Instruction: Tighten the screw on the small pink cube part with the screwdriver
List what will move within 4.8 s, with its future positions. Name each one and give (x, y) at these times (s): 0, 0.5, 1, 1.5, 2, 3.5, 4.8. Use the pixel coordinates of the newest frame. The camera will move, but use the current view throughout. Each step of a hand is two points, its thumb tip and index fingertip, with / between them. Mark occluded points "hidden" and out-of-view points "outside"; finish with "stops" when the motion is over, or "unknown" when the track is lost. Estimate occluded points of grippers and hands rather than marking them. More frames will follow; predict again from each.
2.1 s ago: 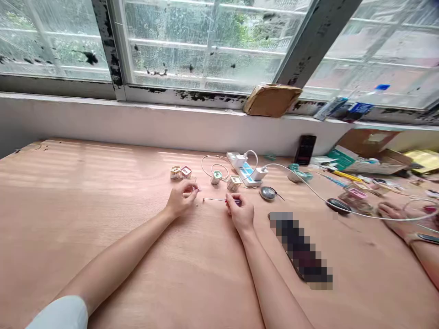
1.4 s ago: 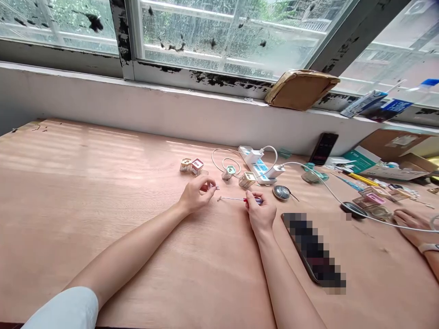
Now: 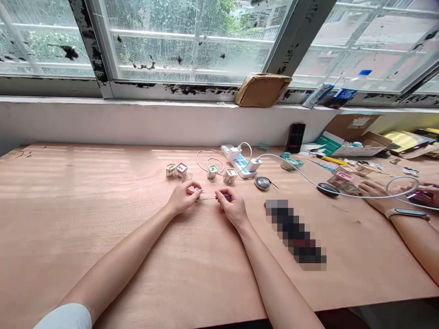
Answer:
red and blue handled screwdriver: (215, 198) (217, 198) (219, 197) (216, 197) (218, 196) (227, 193) (226, 195)
left hand: (202, 191)/(201, 191) (202, 191)/(201, 190) (201, 190)/(200, 190) (202, 190)/(201, 190) (202, 190)/(200, 190) (204, 195)/(207, 187) (208, 200)/(205, 197)
right hand: (216, 191)/(217, 195) (219, 190)/(220, 194) (222, 189)/(222, 192) (219, 192)/(218, 193) (221, 190)/(222, 192) (232, 186)/(232, 190) (229, 187)/(231, 188)

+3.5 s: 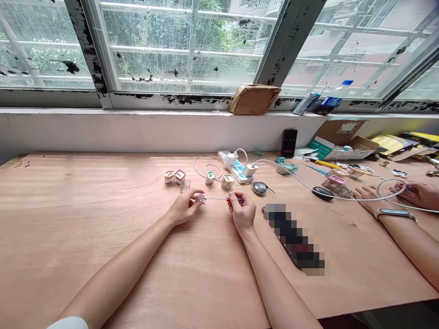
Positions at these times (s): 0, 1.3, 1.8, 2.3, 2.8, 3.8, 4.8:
left hand: (203, 201)/(205, 193) (206, 207)/(203, 203) (203, 201)/(200, 198) (203, 196)/(196, 196) (202, 198)/(198, 195) (201, 204)/(204, 193) (199, 203)/(204, 192)

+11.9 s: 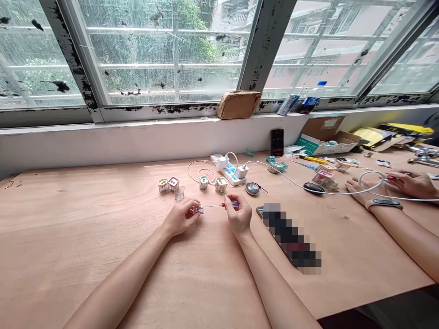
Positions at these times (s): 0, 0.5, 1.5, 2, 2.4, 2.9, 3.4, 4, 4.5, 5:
red and blue handled screwdriver: (221, 205) (221, 205) (221, 205) (222, 206) (223, 205) (224, 204) (227, 204) (202, 213) stops
small pink cube part: (198, 210) (199, 210) (199, 211) (199, 210) (199, 210) (199, 208) (197, 206) (177, 190) (182, 193) (184, 194)
left hand: (200, 213)/(201, 210) (199, 213)/(201, 208) (201, 216)/(202, 211) (200, 216)/(201, 206) (196, 212)/(203, 206) (197, 213)/(200, 207) (196, 211)/(199, 205) (181, 192)/(174, 189) (186, 196)/(181, 193) (188, 197)/(183, 193)
right hand: (226, 197)/(226, 198) (227, 198)/(227, 197) (227, 197)/(226, 197) (227, 197)/(227, 196) (228, 197)/(227, 196) (230, 196)/(230, 196) (233, 195)/(234, 195) (206, 205)/(206, 206) stops

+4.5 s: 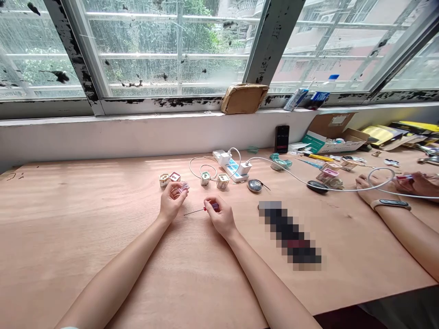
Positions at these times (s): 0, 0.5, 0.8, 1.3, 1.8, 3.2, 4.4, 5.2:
red and blue handled screwdriver: (202, 209) (204, 208) (206, 208) (205, 209) (211, 202) (221, 198) stops
small pink cube part: (183, 188) (185, 189) (186, 189) (188, 190) (187, 190) (198, 201) stops
left hand: (187, 191)/(182, 188) (190, 192)/(184, 188) (190, 193)/(185, 189) (191, 194)/(185, 190) (191, 194)/(185, 191) (198, 205)/(199, 200) stops
right hand: (205, 201)/(205, 203) (206, 201)/(206, 203) (208, 199)/(208, 201) (206, 200)/(207, 203) (215, 193)/(217, 200) (224, 190)/(226, 198) stops

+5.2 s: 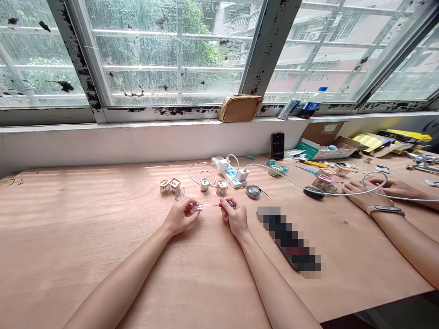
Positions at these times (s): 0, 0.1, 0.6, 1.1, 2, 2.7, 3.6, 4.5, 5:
small pink cube part: (198, 207) (198, 207) (198, 206) (197, 206) (198, 207) (197, 207) (196, 204) (192, 200) (192, 201)
left hand: (199, 212)/(199, 206) (199, 212)/(199, 206) (199, 211)/(198, 206) (198, 211)/(199, 204) (198, 211)/(203, 203) (198, 212)/(200, 203) (198, 208)/(197, 202) (195, 204)/(193, 199) (195, 204)/(193, 199)

